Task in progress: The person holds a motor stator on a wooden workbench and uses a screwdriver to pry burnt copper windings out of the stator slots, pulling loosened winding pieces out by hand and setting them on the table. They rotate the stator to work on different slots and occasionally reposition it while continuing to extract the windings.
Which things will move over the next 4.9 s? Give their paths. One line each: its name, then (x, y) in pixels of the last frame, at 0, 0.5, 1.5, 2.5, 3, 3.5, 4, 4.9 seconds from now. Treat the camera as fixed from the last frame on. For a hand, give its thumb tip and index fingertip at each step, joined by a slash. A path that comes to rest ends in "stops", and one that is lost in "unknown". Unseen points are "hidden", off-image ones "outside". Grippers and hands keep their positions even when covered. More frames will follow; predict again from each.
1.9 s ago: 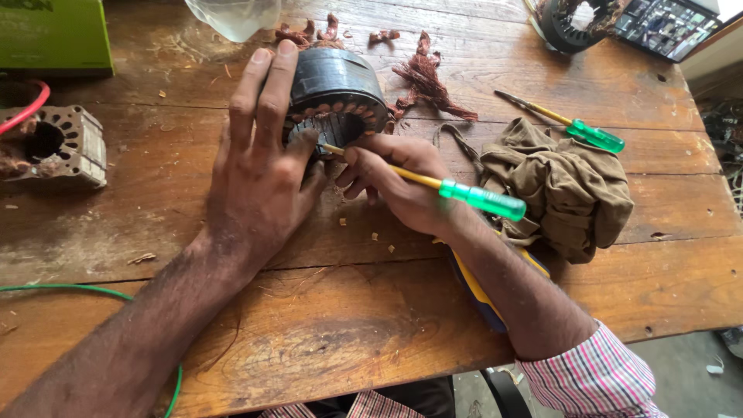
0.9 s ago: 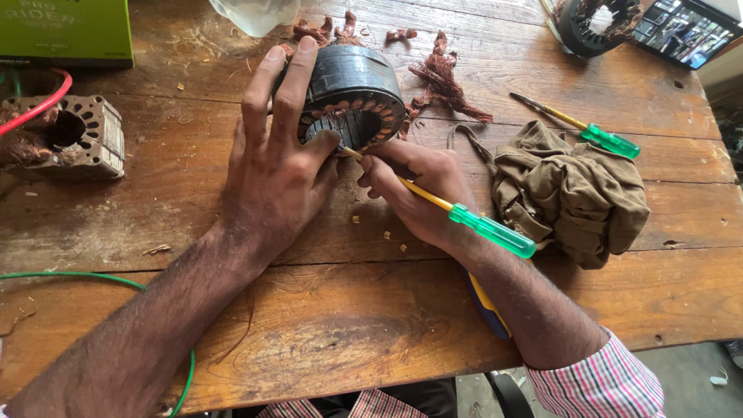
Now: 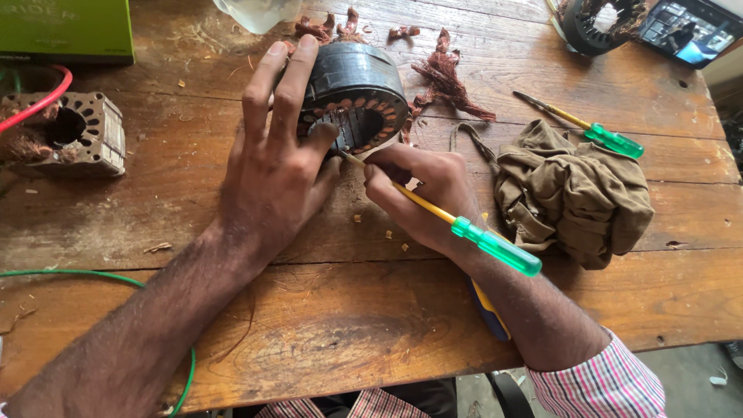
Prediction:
black motor stator with copper windings: (353, 94) (353, 96) (338, 91) (335, 91) (345, 90) (351, 94) (353, 94) (341, 91)
screwdriver with green handle and yellow shaft: (447, 217) (442, 222) (442, 218) (439, 219) (437, 217) (445, 225) (433, 226) (432, 216)
left hand: (342, 161)/(329, 127) (351, 157)/(340, 128) (338, 149)/(330, 133) (341, 147)/(315, 116) (324, 125)/(317, 107) (335, 176)/(326, 134) (337, 164)/(337, 119) (335, 155)/(334, 119)
right hand: (372, 172)/(367, 159) (369, 170)/(364, 149) (374, 154)/(374, 143) (373, 155)/(371, 143) (374, 154)/(372, 142) (373, 172)/(374, 170) (368, 183)/(366, 169) (372, 163)/(374, 148)

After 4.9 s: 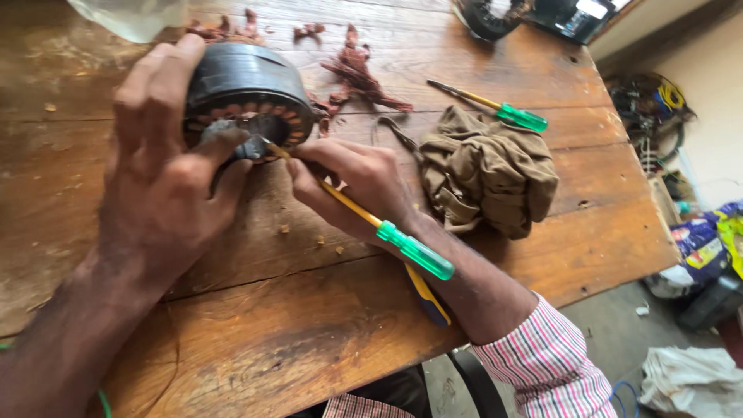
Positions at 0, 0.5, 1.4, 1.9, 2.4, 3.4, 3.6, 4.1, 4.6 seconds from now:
left hand: (254, 166)/(245, 128) (244, 152)/(224, 130) (253, 182)/(236, 147) (255, 170)/(232, 138) (260, 164)/(225, 136) (257, 158)/(242, 139) (251, 148)/(234, 129) (249, 146)/(226, 129) (241, 135)/(223, 123)

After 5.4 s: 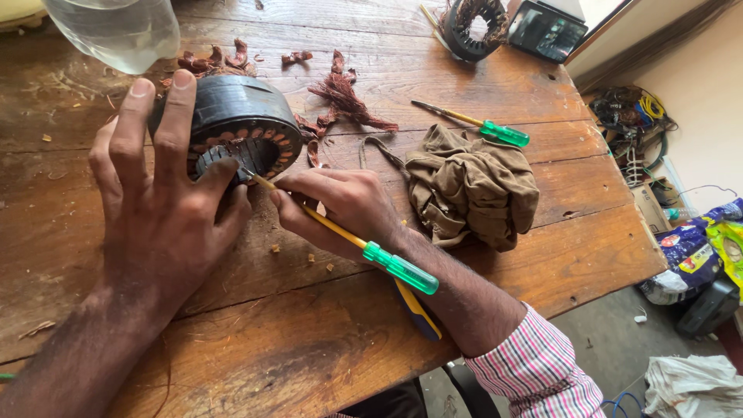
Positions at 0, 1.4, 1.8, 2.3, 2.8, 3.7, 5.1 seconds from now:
left hand: (246, 194)/(228, 161) (248, 192)/(227, 158) (250, 193)/(233, 166) (245, 196)/(232, 172) (247, 165)/(222, 147) (245, 166)/(220, 153) (253, 193)/(234, 157)

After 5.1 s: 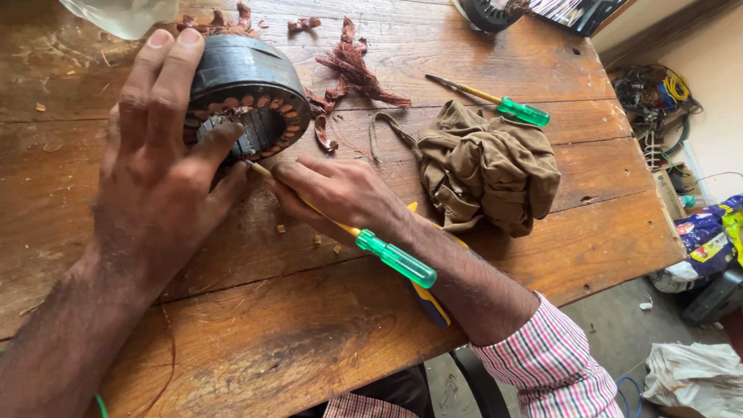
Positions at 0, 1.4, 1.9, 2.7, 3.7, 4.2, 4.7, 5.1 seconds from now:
screwdriver with green handle and yellow shaft: (348, 229) (364, 221) (366, 223) (349, 224) (364, 225) stops
left hand: (258, 171)/(238, 133) (257, 160)/(247, 132) (261, 165)/(252, 123) (255, 168)/(241, 127) (248, 160)/(237, 143) (235, 155)/(208, 132) (246, 131)/(218, 129) (255, 147)/(232, 127)
right hand: (278, 191)/(283, 182) (283, 177)/(283, 167) (291, 186)/(291, 180) (275, 180)/(269, 156) (283, 173)/(281, 154) (282, 170)/(280, 152) stops

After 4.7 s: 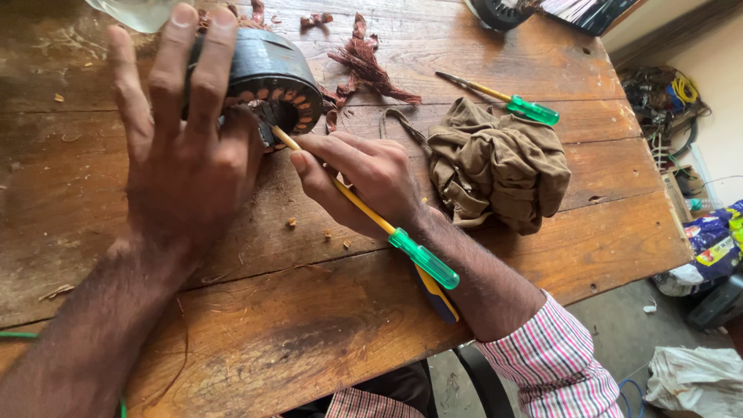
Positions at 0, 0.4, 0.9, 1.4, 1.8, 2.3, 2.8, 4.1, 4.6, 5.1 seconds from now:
screwdriver with green handle and yellow shaft: (375, 216) (376, 218) (371, 222) (365, 216) (363, 220) (360, 216) (361, 225) (353, 226) (373, 221) (373, 220)
left hand: (258, 124)/(230, 122) (266, 139)/(243, 120) (266, 162)/(235, 131) (270, 156)/(252, 136) (270, 156)/(260, 134) (269, 155)/(260, 110) (273, 159)/(252, 136) (267, 152)/(245, 133) (258, 154)/(240, 132) (266, 146)/(241, 138)
right hand: (297, 159)/(292, 139) (296, 160)/(294, 139) (298, 179)/(298, 170) (299, 187)/(283, 160) (294, 182)/(277, 156) (289, 168)/(278, 127) (294, 184)/(274, 158) (287, 179)/(281, 162) (295, 159)/(292, 136) (296, 160)/(294, 139)

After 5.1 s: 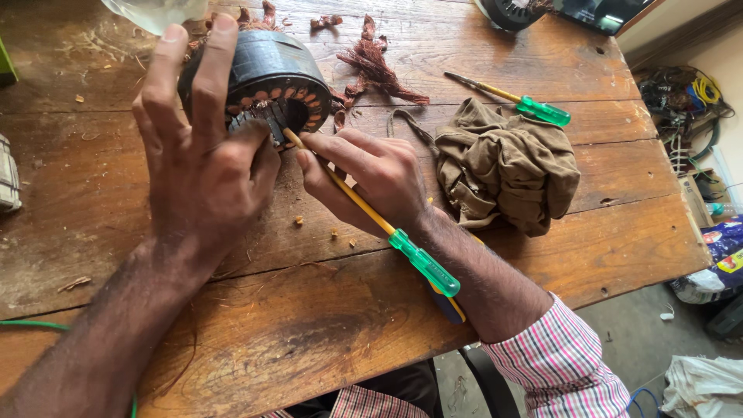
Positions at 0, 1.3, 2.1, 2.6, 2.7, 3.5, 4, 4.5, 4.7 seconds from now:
black motor stator with copper windings: (267, 88) (280, 91) (283, 89) (280, 89) (281, 90) (276, 87) (268, 89) stops
screwdriver with green handle and yellow shaft: (378, 219) (382, 220) (378, 227) (374, 228) (375, 224) (369, 238) (366, 235) stops
left hand: (276, 147)/(251, 138) (275, 157)/(262, 119) (280, 154)/(261, 113) (275, 157)/(254, 125) (277, 156)/(256, 123) (277, 154)/(275, 131) (267, 151)/(249, 142) (274, 146)/(257, 129) (274, 146)/(252, 125)
right hand: (303, 160)/(302, 139) (308, 185)/(306, 171) (308, 175)/(300, 157) (302, 185)/(292, 165) (306, 183)/(297, 165) (303, 169)/(289, 142) (298, 172)/(288, 144) stops

